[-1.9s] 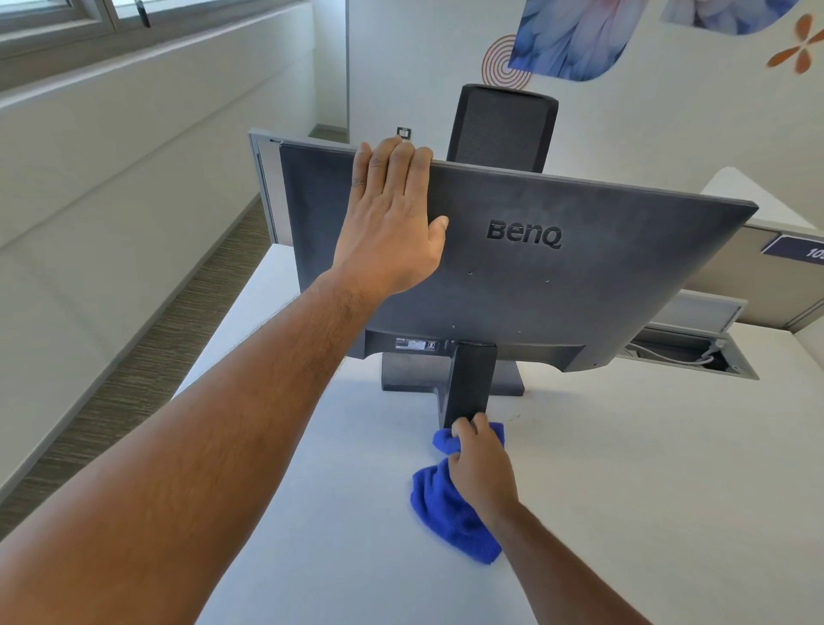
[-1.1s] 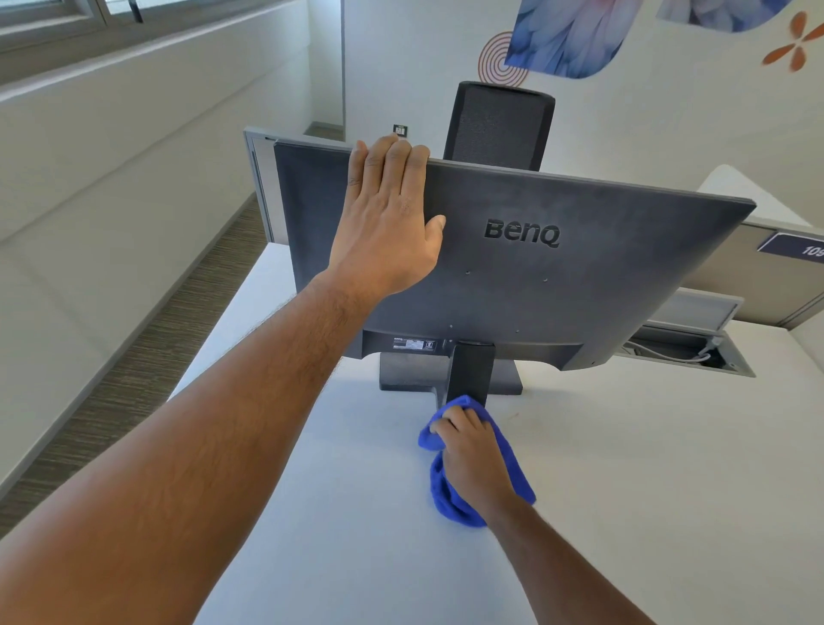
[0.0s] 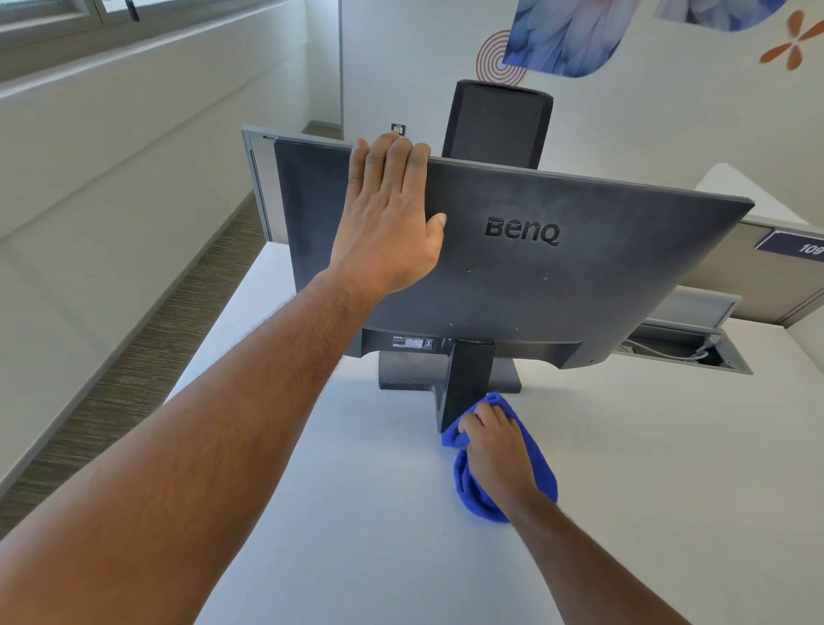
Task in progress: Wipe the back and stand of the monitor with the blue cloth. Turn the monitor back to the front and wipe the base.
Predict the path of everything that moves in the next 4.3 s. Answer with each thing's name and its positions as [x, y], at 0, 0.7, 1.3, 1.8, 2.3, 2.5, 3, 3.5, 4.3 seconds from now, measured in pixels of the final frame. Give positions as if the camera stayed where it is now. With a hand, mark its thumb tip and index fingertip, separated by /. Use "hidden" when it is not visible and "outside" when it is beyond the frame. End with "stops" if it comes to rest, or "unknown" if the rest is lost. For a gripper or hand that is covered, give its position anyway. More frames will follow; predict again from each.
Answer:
black BenQ monitor: [484, 259] [484, 259] [484, 259] [484, 259] [484, 259] [484, 259] [484, 259] [484, 259] [470, 275]
blue cloth: [500, 464] [463, 472] [532, 500] [605, 546] [611, 545] [614, 546] [614, 551] [614, 565] [614, 565]
left hand: [439, 214]/[421, 152] [438, 213]/[420, 151] [439, 213]/[421, 150] [439, 213]/[421, 149] [436, 213]/[419, 142] [431, 213]/[418, 141] [417, 201]/[390, 133] [351, 188]/[318, 133] [357, 170]/[323, 191]
right hand: [478, 450]/[465, 438] [452, 461]/[442, 448] [546, 452]/[534, 446] [621, 490]/[592, 486] [558, 517]/[587, 481] [552, 513]/[585, 477] [564, 512]/[600, 492] [548, 275]/[592, 239] [484, 179]/[544, 168]

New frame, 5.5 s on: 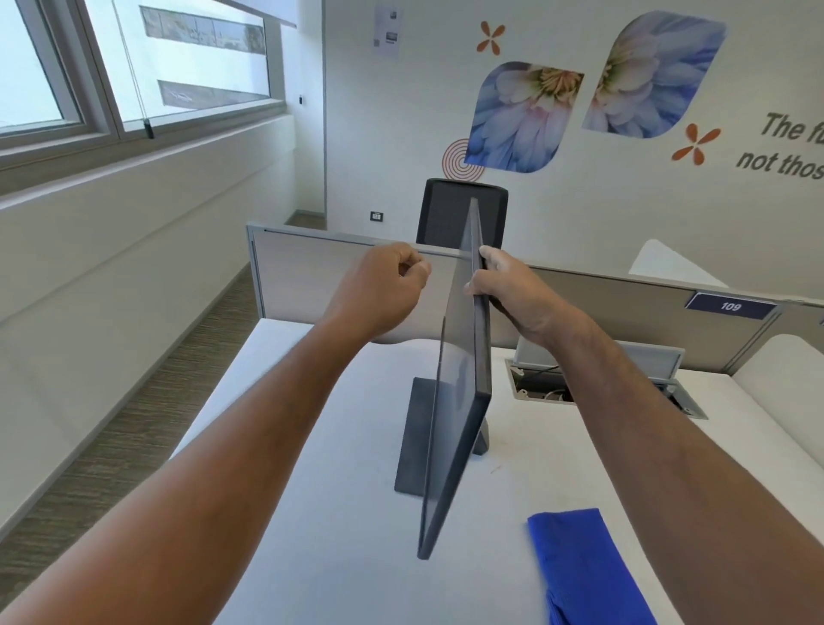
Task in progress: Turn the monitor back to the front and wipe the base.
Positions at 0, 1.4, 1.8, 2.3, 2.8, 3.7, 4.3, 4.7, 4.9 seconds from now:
black BenQ monitor: [463, 354] [476, 350] [450, 320] [420, 317] stops
blue cloth: [588, 576] [588, 576] [588, 576] [588, 576] [588, 576] [578, 569] [431, 421] [358, 427] [395, 412]
left hand: [426, 262]/[430, 274] [427, 263]/[454, 241] [421, 252]/[433, 235] [411, 241]/[421, 246] [413, 237]/[425, 240] [371, 252]/[368, 232] stops
right hand: [462, 290]/[473, 262] [615, 392]/[597, 379] [629, 318]/[617, 342] [601, 279]/[587, 289] [599, 286]/[582, 292] [560, 580]/[564, 550] [417, 440]/[419, 410] [357, 452]/[328, 436] [397, 447]/[367, 429]

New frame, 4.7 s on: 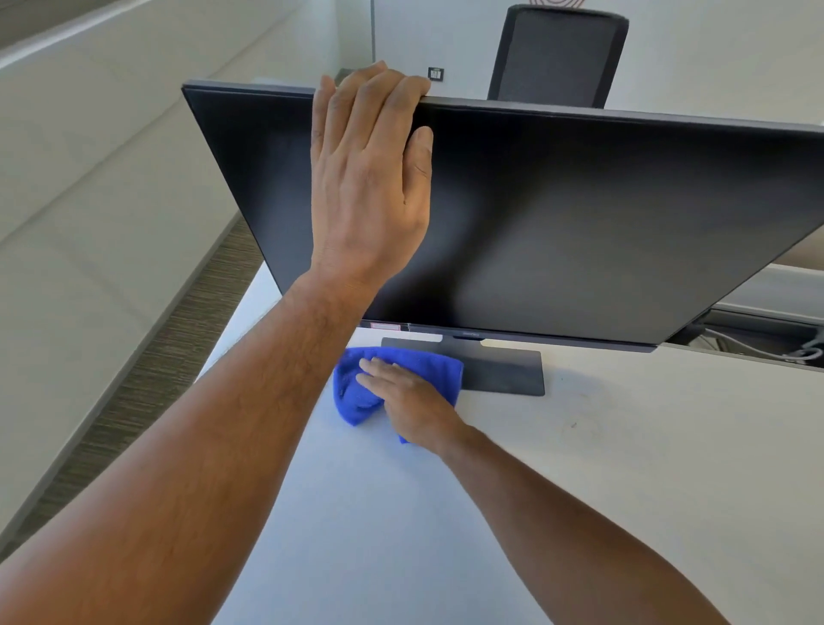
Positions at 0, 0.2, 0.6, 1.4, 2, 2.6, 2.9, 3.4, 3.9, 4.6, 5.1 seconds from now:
blue cloth: [397, 385] [445, 372] [550, 401] [485, 528] [506, 566] [519, 578] outside [627, 552] [768, 537] [664, 540] [654, 532]
left hand: [407, 129]/[411, 93] [408, 127]/[412, 93] [412, 130]/[415, 90] [422, 244]/[432, 163] [459, 451]/[455, 430] [489, 466]/[477, 424] [511, 500]/[526, 466] [564, 436]/[578, 436] [679, 438]/[695, 447] [624, 461]/[633, 449] [608, 518]/[609, 464]
right hand: [398, 394]/[365, 373] [446, 390]/[412, 366] [528, 406]/[528, 365] [504, 463]/[484, 465] [541, 524]/[517, 507] [530, 514]/[518, 500] [509, 556]/[519, 552] [663, 617]/[661, 590] outside/[767, 605] [665, 559]/[661, 526] [617, 543]/[633, 511]

